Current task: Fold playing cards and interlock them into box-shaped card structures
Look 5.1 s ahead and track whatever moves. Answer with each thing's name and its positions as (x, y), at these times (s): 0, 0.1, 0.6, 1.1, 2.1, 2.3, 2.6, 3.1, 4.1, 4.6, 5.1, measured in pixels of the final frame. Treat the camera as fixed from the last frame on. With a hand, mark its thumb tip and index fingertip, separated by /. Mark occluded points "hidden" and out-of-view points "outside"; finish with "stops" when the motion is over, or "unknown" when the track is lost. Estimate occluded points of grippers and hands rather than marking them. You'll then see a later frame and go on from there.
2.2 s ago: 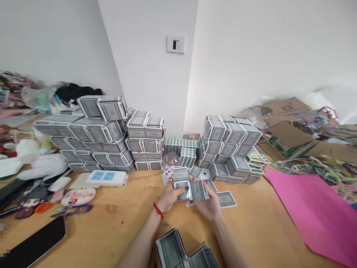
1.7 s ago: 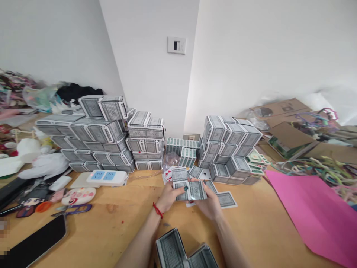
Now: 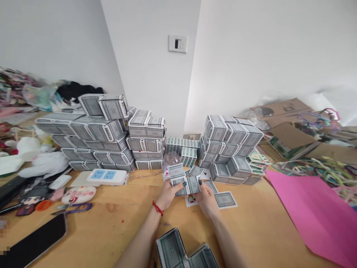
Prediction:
interlocked folded playing card structure: (184, 182) (184, 183) (184, 181) (182, 180) (172, 174) (166, 173) (169, 171) (180, 180) (180, 180) (181, 181) (182, 183)
red queen playing card: hidden hidden hidden hidden (183, 188) (187, 186) (201, 174) (201, 173) (197, 174) (195, 177) (194, 179)
left hand: (186, 185)/(186, 176) (186, 185)/(186, 177) (187, 185)/(186, 178) (182, 180)/(182, 175) (169, 175)/(168, 172) (164, 175)/(164, 171) (168, 177)/(167, 169) (177, 177)/(174, 168) (176, 176)/(172, 165) (176, 176)/(175, 167) (177, 178)/(176, 168)
right hand: (201, 183)/(193, 182) (201, 183)/(194, 184) (200, 182)/(195, 180) (201, 182)/(198, 176) (185, 191)/(189, 180) (191, 188)/(192, 183) (201, 182)/(201, 183) (205, 181)/(204, 180) (202, 181)/(200, 181) (199, 182)/(197, 184) (198, 184)/(195, 185)

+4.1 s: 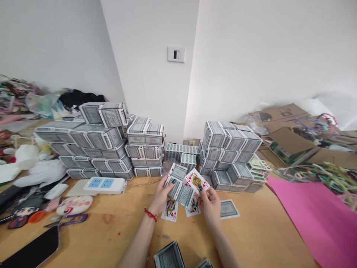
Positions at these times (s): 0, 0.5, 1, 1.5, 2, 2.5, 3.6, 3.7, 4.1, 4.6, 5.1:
interlocked folded playing card structure: (180, 188) (181, 189) (181, 191) (182, 194) (183, 195) (185, 196) (187, 199) (187, 199) (187, 200) (188, 200) (189, 202)
red queen playing card: (197, 182) (195, 185) (194, 187) (195, 189) (194, 189) (194, 189) (195, 190) (195, 191) (196, 191) (197, 193) (198, 194)
left hand: (175, 184)/(172, 172) (176, 184)/(174, 174) (176, 186)/(176, 175) (176, 187)/(176, 174) (177, 187)/(176, 174) (178, 189)/(178, 175) (181, 191)/(181, 177) stops
right hand: (202, 189)/(201, 189) (200, 190)/(197, 192) (198, 192)/(195, 193) (199, 193)/(199, 198) (198, 193)/(196, 197) (197, 194)/(195, 195) (195, 194)/(193, 194) (195, 194)/(193, 194) (195, 195)/(193, 195) (196, 194)/(196, 198) (195, 195)/(198, 200)

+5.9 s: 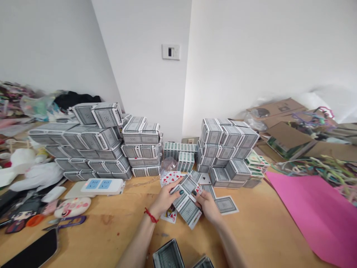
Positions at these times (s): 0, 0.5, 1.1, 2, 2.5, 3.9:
left hand: (182, 193)/(183, 178) (182, 192)/(183, 177) (178, 184)/(180, 181) (178, 187)/(178, 186) (178, 188)/(179, 180) (182, 190)/(179, 191)

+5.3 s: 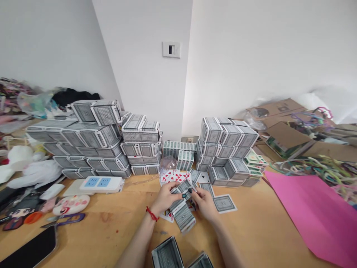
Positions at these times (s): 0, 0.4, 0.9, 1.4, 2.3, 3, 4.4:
interlocked folded playing card structure: (183, 205) (184, 205) (185, 201) (185, 199) (172, 185) (174, 181) (174, 186)
queen of hearts playing card: (167, 214) (167, 214) (167, 214) (167, 214) (168, 212) (179, 205) (185, 196)
left hand: (184, 196)/(184, 188) (184, 193)/(185, 187) (182, 188)/(184, 182) (180, 188)/(182, 180) (167, 179)/(169, 176) (169, 177)/(169, 172) (168, 177)/(166, 170)
right hand: (191, 191)/(196, 201) (192, 190)/(198, 201) (189, 191)/(191, 194) (193, 191)/(193, 194) (173, 216)/(176, 189) (182, 199)/(182, 192) (190, 192)/(190, 193)

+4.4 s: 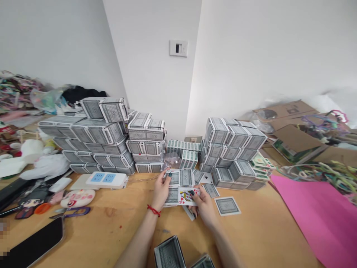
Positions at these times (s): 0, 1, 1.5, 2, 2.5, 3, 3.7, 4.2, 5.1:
interlocked folded playing card structure: (177, 185) (181, 188) (182, 189) (182, 189) (193, 182) (194, 181) (194, 181) (196, 182) (187, 179)
left hand: (171, 176)/(170, 169) (175, 178)/(174, 171) (176, 178)/(175, 171) (176, 178)/(175, 169) (182, 184)/(178, 183) (184, 186)/(181, 184) (185, 186)/(182, 191) (185, 187)/(182, 184) (182, 184)/(183, 182)
right hand: (193, 192)/(194, 193) (188, 194)/(187, 196) (185, 195)/(188, 207) (184, 196)/(187, 205) (195, 191)/(196, 191) (197, 190)/(197, 194) (199, 189)/(196, 191) (196, 189)/(197, 198) (194, 191)/(191, 192)

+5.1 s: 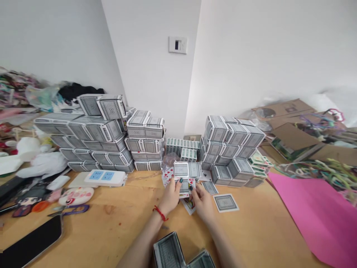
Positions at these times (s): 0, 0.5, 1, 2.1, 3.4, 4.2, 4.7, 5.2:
interlocked folded playing card structure: (186, 176) (186, 177) (184, 173) (192, 182) (187, 173) (183, 181) (177, 185) (170, 178)
black face playing card: (190, 205) (190, 205) (190, 205) (190, 205) (190, 205) (190, 205) (190, 205) (190, 195)
left hand: (181, 181)/(182, 180) (182, 184)/(182, 181) (184, 183)/(181, 177) (188, 188)/(189, 177) (183, 182)/(184, 176) (162, 174)/(178, 172) (168, 176)/(179, 174) (165, 174)/(168, 164)
right hand: (192, 188)/(189, 189) (191, 192)/(189, 184) (181, 201)/(186, 181) (192, 188)/(191, 193) (188, 189)/(189, 190) (199, 184)/(197, 183) (205, 183)/(198, 183) (185, 196)/(186, 181)

